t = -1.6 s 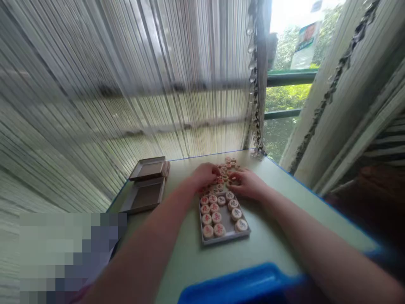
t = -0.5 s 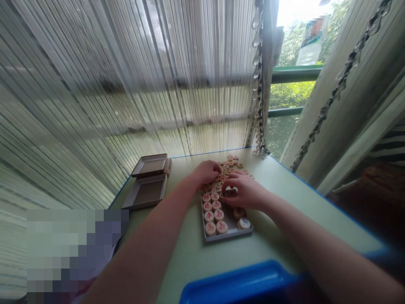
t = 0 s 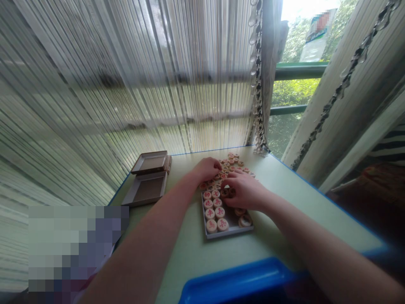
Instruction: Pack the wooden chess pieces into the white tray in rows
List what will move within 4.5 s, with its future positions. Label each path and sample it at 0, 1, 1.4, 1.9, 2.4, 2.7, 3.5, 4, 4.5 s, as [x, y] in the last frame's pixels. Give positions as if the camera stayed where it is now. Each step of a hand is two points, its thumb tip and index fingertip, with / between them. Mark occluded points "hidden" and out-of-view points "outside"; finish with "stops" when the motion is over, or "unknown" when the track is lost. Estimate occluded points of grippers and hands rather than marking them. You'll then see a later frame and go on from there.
round wooden chess piece: hidden hidden hidden hidden hidden hidden [228, 175] [229, 176] [228, 200]
left hand: [218, 172]/[222, 171] [210, 166]/[209, 165] [218, 176]/[216, 176] [220, 178]/[217, 176] [219, 178]/[220, 171] [219, 180]/[215, 179] [227, 173]/[227, 170] [226, 170]/[226, 169] [200, 173]/[201, 174]
right hand: [226, 201]/[222, 190] [226, 198]/[224, 191] [234, 179]/[233, 180] [235, 179]/[234, 180] [235, 177]/[235, 178] [236, 177]/[235, 178] [230, 179]/[228, 173] [230, 180]/[231, 175] [231, 209]/[230, 203]

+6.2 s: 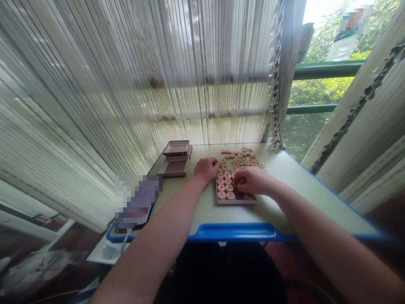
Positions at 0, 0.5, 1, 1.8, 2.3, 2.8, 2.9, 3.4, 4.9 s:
right hand: [238, 184]/[236, 184] [257, 162]/[259, 165] [258, 168]/[257, 168] [248, 172]/[243, 169] [245, 170]/[240, 169] [251, 168]/[250, 167] [254, 170]/[252, 169] [251, 165]/[249, 163] [242, 164]/[237, 164]

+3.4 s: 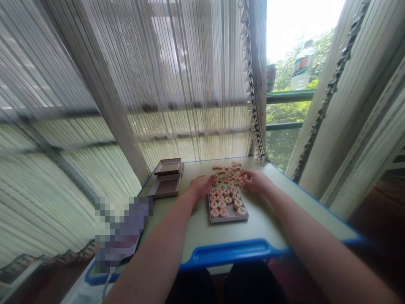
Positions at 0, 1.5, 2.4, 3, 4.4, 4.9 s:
left hand: [214, 176]/[214, 185] [219, 166]/[217, 167] [219, 172]/[219, 171] [225, 175]/[225, 175] [227, 179]/[227, 177] [218, 162]/[216, 166]
right hand: [242, 179]/[240, 178] [234, 179]/[229, 179] [238, 176]/[234, 170] [243, 175]/[240, 173] [235, 178]/[231, 179] [236, 175]/[236, 172]

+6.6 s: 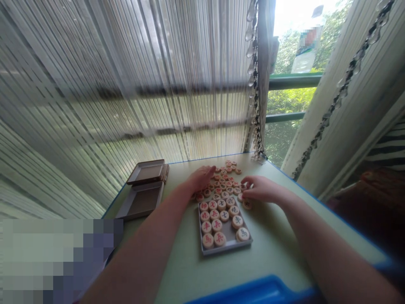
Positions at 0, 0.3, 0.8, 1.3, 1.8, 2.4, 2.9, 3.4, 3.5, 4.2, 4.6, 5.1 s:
left hand: [215, 167]/[215, 171] [215, 167]/[214, 174] [213, 167]/[211, 177] [209, 166]/[210, 172] [212, 167]/[214, 173] [215, 170]/[215, 177] [213, 168]/[211, 175] [211, 169]/[209, 174] [210, 170]/[208, 175] [211, 168]/[207, 171] [198, 184]/[198, 181] [195, 202]/[197, 192]
right hand: [243, 194]/[240, 186] [244, 192]/[239, 186] [247, 195]/[243, 189] [241, 189]/[239, 186] [243, 186]/[240, 184] [244, 183]/[241, 181] [242, 182]/[241, 180] [242, 183]/[240, 181] [241, 184]/[240, 182] [233, 194]/[222, 198] [234, 193]/[225, 194] [247, 204]/[232, 186]

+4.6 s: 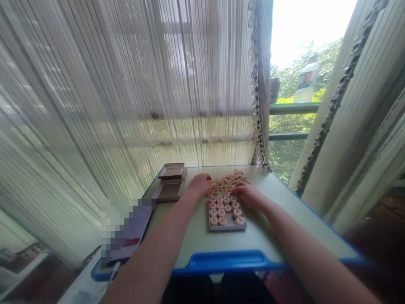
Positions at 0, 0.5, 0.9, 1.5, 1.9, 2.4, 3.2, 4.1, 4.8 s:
left hand: [211, 182]/[211, 181] [208, 196]/[210, 189] [207, 193]/[207, 188] [206, 190]/[207, 188] [215, 185]/[213, 194] [216, 185]/[214, 198] [208, 173]/[210, 176] [224, 179]/[227, 180] [218, 174]/[222, 173]
right hand: [238, 193]/[231, 193] [248, 202]/[238, 187] [247, 203]/[246, 190] [244, 196]/[238, 191] [241, 195]/[233, 196] [243, 194]/[234, 198] [234, 188]/[232, 181] [239, 185]/[236, 180] [230, 187]/[227, 185]

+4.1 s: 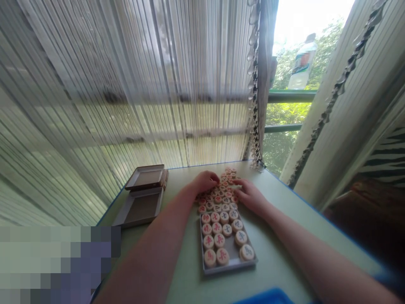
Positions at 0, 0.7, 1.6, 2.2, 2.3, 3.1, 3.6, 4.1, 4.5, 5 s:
round wooden chess piece: hidden hidden hidden hidden hidden [234, 198] [228, 232] [228, 231] stops
left hand: [215, 183]/[219, 183] [208, 177]/[213, 176] [220, 175]/[220, 179] [213, 171]/[209, 180] [212, 170]/[209, 179] [199, 180]/[197, 187] [198, 185]/[196, 190] stops
right hand: [235, 190]/[231, 183] [225, 194]/[221, 191] [230, 194]/[228, 192] [231, 202]/[228, 200] [233, 204]/[230, 201] [235, 204]/[232, 198] [232, 236]/[229, 227] [231, 236]/[227, 227] [229, 234]/[226, 227] [231, 236]/[220, 218]

